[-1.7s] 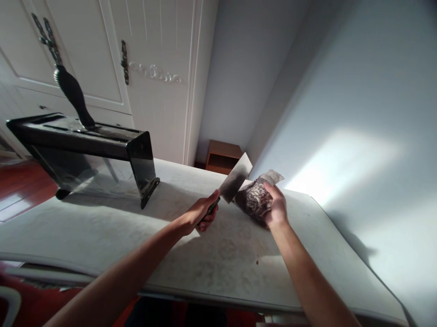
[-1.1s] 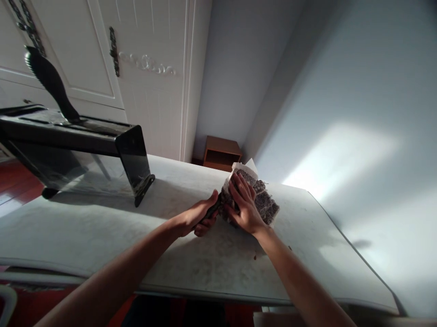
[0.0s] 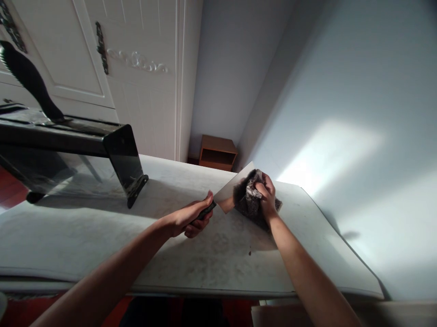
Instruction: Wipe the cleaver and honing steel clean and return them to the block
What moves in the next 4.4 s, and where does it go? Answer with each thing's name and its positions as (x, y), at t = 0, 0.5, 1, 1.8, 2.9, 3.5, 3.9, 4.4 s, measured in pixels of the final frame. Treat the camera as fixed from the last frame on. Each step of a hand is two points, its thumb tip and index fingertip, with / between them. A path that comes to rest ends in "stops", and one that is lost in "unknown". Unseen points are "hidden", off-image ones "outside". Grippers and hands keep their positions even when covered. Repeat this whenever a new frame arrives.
steel cleaver with black handle: (226, 195) (225, 192) (225, 202) (222, 190) (223, 181) (217, 169) (216, 169) (225, 181)
gray-brown speckled cloth: (253, 196) (262, 197) (261, 199) (258, 202) hidden (237, 220) (241, 210) (238, 213)
left hand: (209, 187)/(205, 217) (204, 184)/(201, 214) (209, 189)/(201, 219) (203, 183)/(198, 211) (203, 182)/(200, 210) (196, 176)/(198, 203) (203, 180)/(201, 202) (212, 198)/(208, 204)
right hand: (255, 183)/(256, 174) (269, 178)/(266, 173) (260, 184)/(259, 172) (256, 185)/(256, 173) unknown

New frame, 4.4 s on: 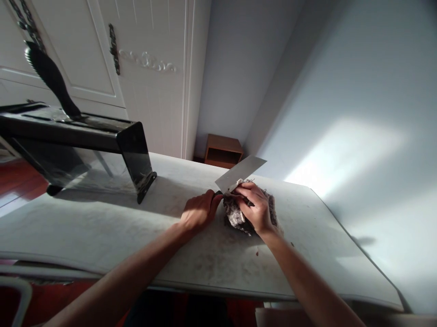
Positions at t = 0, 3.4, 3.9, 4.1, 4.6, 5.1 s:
steel cleaver with black handle: (233, 179) (219, 166) (225, 169) (234, 170) (234, 169) (241, 172)
gray-brown speckled cloth: (246, 212) hidden (237, 221) (238, 219) (235, 221) (235, 224)
left hand: (219, 196)/(215, 202) (214, 183)/(209, 200) (214, 188)/(217, 198) (222, 195)/(222, 198) (223, 196)/(216, 189) (225, 208)/(224, 192)

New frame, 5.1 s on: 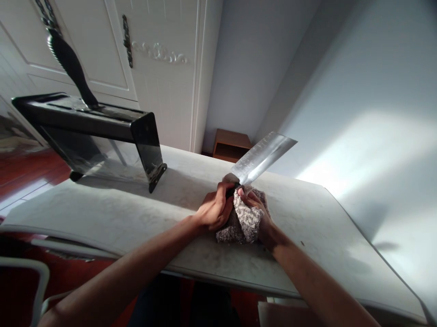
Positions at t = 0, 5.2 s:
left hand: (233, 201)/(232, 186) (240, 210)/(233, 200)
right hand: (240, 191)/(236, 190) (252, 180)/(243, 186)

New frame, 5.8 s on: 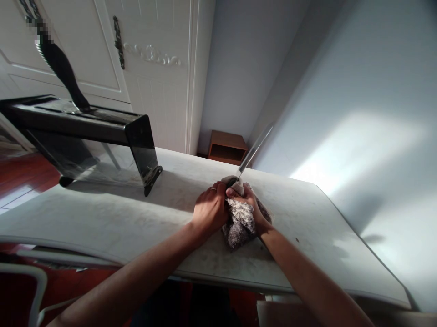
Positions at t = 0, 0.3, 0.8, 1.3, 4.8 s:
steel cleaver with black handle: (249, 158) (245, 159) (251, 166) (248, 173) (61, 45)
left hand: (224, 201)/(226, 191) (221, 199)/(223, 187) (224, 192)/(225, 181) (224, 187)/(222, 180) outside

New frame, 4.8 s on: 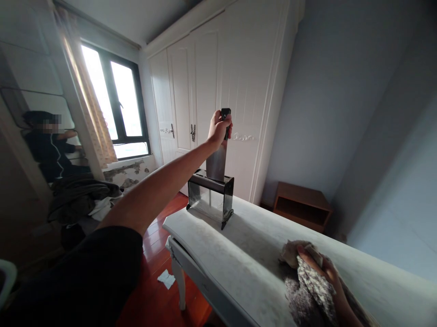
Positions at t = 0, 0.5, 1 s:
steel cleaver with black handle: (218, 157) (218, 162) (217, 171)
left hand: (231, 118)/(231, 112) (232, 127)/(229, 124) (230, 139)/(225, 138)

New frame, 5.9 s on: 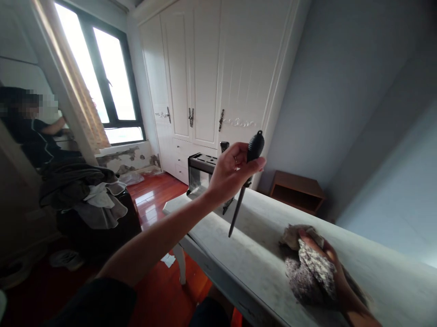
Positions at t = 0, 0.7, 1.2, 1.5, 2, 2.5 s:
gray-brown speckled cloth: (310, 264) (313, 259) (334, 253) (339, 254) (333, 257) (333, 260)
honing steel with ribbed black handle: (245, 183) (290, 186) (312, 216) (326, 230) (323, 235) (320, 242)
left hand: (266, 159)/(257, 156) (290, 176)/(277, 175) (299, 207)/(289, 207) (310, 226)/(298, 224) (310, 235)/(299, 238) (310, 236)/(301, 248)
right hand: (300, 238)/(301, 235) (321, 226)/(308, 225) (363, 234)/(337, 230) (380, 231)/(341, 223) (365, 229)/(346, 225) (356, 226)/(342, 227)

